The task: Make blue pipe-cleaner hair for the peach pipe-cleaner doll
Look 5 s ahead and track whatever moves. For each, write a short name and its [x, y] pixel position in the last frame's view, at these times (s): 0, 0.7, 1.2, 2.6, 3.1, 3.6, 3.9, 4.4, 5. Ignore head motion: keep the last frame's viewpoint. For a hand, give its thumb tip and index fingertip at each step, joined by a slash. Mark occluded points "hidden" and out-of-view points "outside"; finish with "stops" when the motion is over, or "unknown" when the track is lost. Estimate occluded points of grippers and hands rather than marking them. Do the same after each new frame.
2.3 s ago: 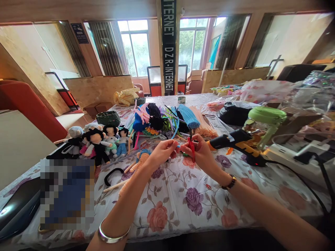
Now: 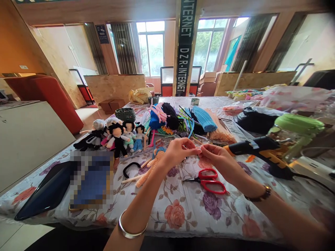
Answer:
peach pipe-cleaner doll: [150, 168] [160, 163] [187, 164] [198, 164] stops
short blue pipe-cleaner piece: [198, 148] [199, 150] [202, 146] [202, 143] [203, 146] [204, 147] [205, 148] [208, 151] [207, 151]
left hand: [201, 150]/[194, 151] [168, 159]/[165, 150] [196, 156]/[188, 142] [207, 151]/[203, 145] [204, 150]/[199, 146] [204, 151]/[200, 147] [206, 153]/[201, 148] stops
right hand: [201, 148]/[198, 152] [200, 147]/[199, 150] [206, 141]/[205, 145] [204, 139]/[203, 144] [204, 140]/[203, 143] [204, 142]/[202, 146] [205, 144]/[202, 148] stops

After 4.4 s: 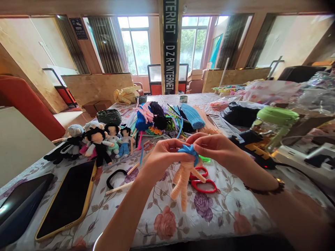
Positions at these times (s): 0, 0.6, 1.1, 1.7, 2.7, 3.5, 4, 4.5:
peach pipe-cleaner doll: [185, 172] [184, 172] [184, 172] [183, 167] [181, 165] [182, 165] stops
short blue pipe-cleaner piece: [195, 153] [194, 153] [194, 154] [190, 147] stops
left hand: [194, 157]/[190, 151] [194, 157]/[190, 150] [195, 158]/[190, 152] [188, 149]/[183, 145] [188, 150]/[184, 143] [189, 149]/[185, 142] [188, 149]/[185, 142] [191, 153]/[187, 142]
right hand: [193, 147]/[191, 154] [192, 147]/[191, 152] [193, 148]/[193, 157] [193, 139]/[189, 142] [191, 143]/[187, 142] [193, 143]/[186, 144] [192, 140]/[186, 143] [188, 140]/[186, 145]

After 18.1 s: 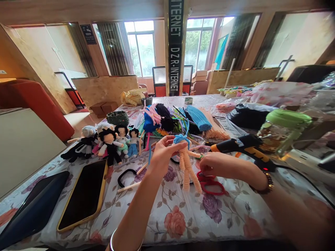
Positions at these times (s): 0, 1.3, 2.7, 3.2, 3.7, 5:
left hand: [188, 143]/[179, 139] [188, 143]/[179, 140] [195, 148]/[191, 151] [195, 148]/[191, 152] [195, 148]/[191, 152] [196, 150]/[191, 140]
right hand: [208, 171]/[214, 175] [192, 166]/[196, 170] [199, 140]/[200, 143] [199, 141]/[199, 145] [199, 141]/[199, 146] [200, 142]/[198, 141]

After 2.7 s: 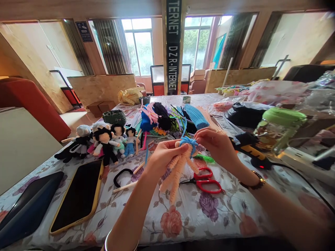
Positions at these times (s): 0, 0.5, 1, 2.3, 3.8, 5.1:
peach pipe-cleaner doll: [180, 164] [179, 164] [180, 162] [186, 160] stops
left hand: [191, 146]/[188, 150] [191, 147]/[188, 151] [191, 147]/[188, 151] [192, 149]/[188, 139] stops

